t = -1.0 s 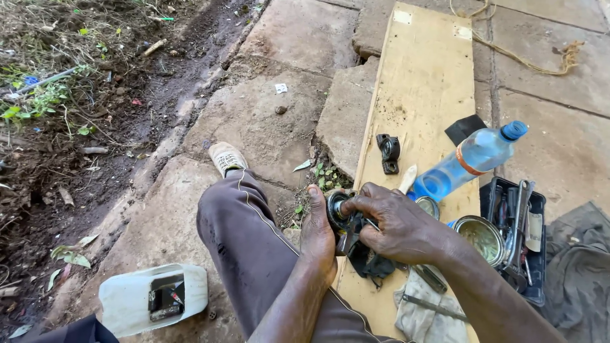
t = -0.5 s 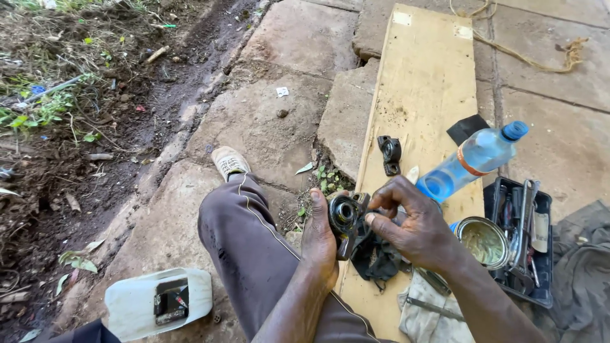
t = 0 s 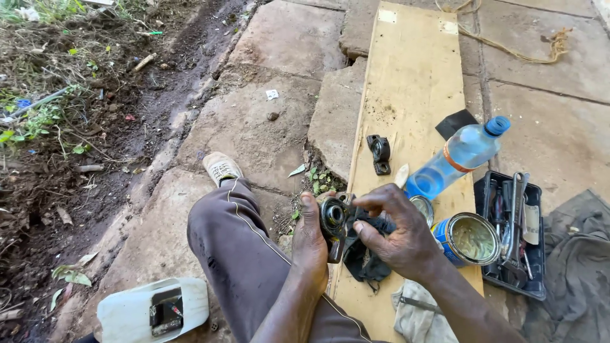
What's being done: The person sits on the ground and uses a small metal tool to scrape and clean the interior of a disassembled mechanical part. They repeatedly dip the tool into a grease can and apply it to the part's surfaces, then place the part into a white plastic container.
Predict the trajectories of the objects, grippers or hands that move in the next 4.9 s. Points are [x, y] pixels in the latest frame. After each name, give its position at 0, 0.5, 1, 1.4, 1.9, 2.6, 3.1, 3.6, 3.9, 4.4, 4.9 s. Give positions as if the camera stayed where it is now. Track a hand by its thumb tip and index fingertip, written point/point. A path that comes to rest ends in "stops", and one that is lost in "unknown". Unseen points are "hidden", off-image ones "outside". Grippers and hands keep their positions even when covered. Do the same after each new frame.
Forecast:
black pillow block bearing: [335, 219] [358, 238] [356, 211] [392, 111] [405, 142] hidden hidden hidden hidden hidden hidden
white plastic container with cut opening: [154, 310] [154, 310] [154, 310] [154, 310] [154, 310] [154, 310] [154, 310] [171, 295] [158, 295] [116, 278] [128, 285]
small metal shaft part: hidden hidden hidden hidden hidden hidden hidden hidden hidden [121, 286] [133, 301]
left hand: [303, 198]/[336, 194] [345, 211]/[360, 189] [309, 201]/[317, 182] [261, 194]/[284, 161] [142, 197]/[190, 151] outside/[37, 182] [170, 281]/[171, 281] [166, 288]/[169, 294] [170, 302]/[171, 306] [122, 289]/[124, 294] [122, 301]/[121, 297]
right hand: [361, 229]/[358, 206] [359, 225]/[335, 181] [376, 193]/[354, 138] [407, 97]/[427, 59] [420, 126]/[436, 118] [249, 78]/[243, 44] [117, 222]/[113, 208] [117, 235]/[120, 221] [130, 240]/[130, 230] [154, 274]/[158, 278] [164, 286]/[167, 276]

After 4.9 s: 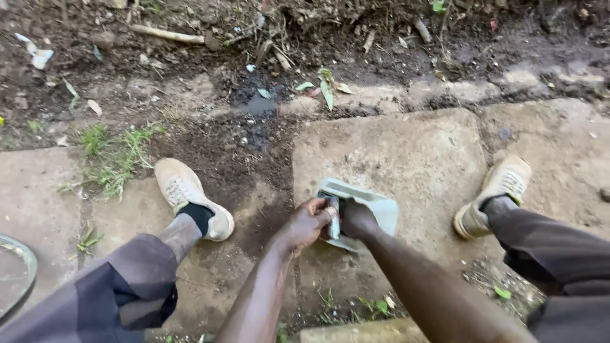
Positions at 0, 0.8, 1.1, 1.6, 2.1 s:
small metal shaft part: [333, 216] [358, 230] [354, 219] [357, 206] [349, 210]
left hand: [331, 210]/[330, 200] [347, 210]/[347, 211] [340, 198]/[341, 201] [344, 194]/[345, 196] [344, 193]/[343, 195]
right hand: [343, 215]/[348, 207] [370, 232]/[356, 216] [367, 239]/[360, 229] [364, 214]/[362, 203] [359, 217]/[355, 214]

